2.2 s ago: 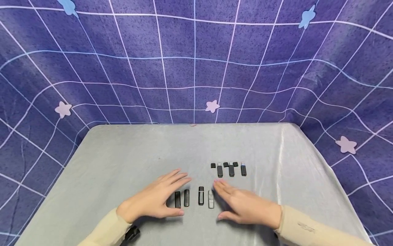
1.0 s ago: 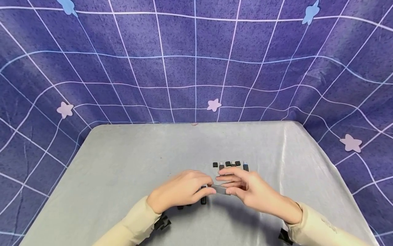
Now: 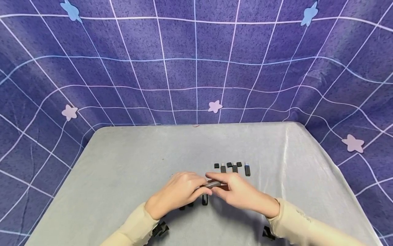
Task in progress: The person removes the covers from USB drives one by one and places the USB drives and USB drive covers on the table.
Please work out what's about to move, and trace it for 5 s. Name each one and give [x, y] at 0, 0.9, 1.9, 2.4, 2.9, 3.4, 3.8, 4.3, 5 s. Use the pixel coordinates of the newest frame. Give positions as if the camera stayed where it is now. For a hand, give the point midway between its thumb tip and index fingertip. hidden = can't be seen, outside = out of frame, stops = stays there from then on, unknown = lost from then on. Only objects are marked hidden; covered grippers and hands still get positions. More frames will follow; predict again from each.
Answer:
light gray USB drive: [214, 184] [214, 190] [212, 169] stops
gray USB cap: [205, 185] hidden [203, 162] [205, 166] stops
black USB drive with silver band: [205, 200] [205, 200] [205, 200] [205, 200] [204, 199] [210, 186] [216, 188] [215, 195] [217, 202]
black USB cap: [205, 189] [205, 189] [205, 189] [205, 189] [203, 187] [202, 186] [205, 187] [206, 195] [208, 201]
right hand: [203, 184] [212, 184] [209, 173] [208, 178] [199, 203] [204, 185] [202, 176] [197, 190] [203, 207]

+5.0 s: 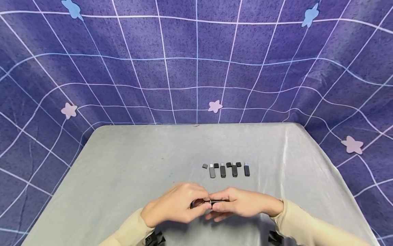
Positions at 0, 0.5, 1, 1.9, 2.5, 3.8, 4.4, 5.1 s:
black USB drive with silver band: [217, 201] [218, 194] [226, 191] [232, 179] [227, 181] [221, 181] stops
black USB cap: [207, 200] [207, 194] [198, 189] [184, 179] [183, 172] [185, 175] [184, 175] [182, 176]
left hand: [204, 207] [207, 199] unknown
right hand: [203, 207] [200, 194] [213, 188] [226, 182] [221, 179] [215, 178] stops

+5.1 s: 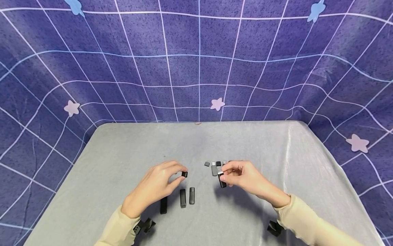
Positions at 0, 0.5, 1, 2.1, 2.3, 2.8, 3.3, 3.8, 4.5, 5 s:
black USB drive with silver band: [222, 180] [221, 179] [220, 178] [216, 176] [216, 176] [212, 176] stops
right hand: [216, 177] [215, 176] [215, 175] [211, 172] [210, 172] [208, 172] stops

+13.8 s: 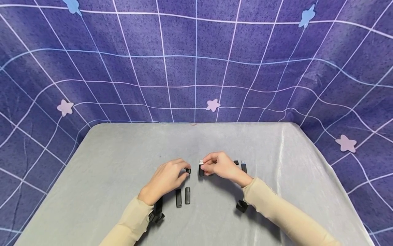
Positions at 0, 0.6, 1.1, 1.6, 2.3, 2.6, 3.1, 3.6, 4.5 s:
right hand: [198, 166] [196, 166] [196, 165] [196, 165] [197, 166] [197, 167] [197, 166] [196, 166] [197, 177]

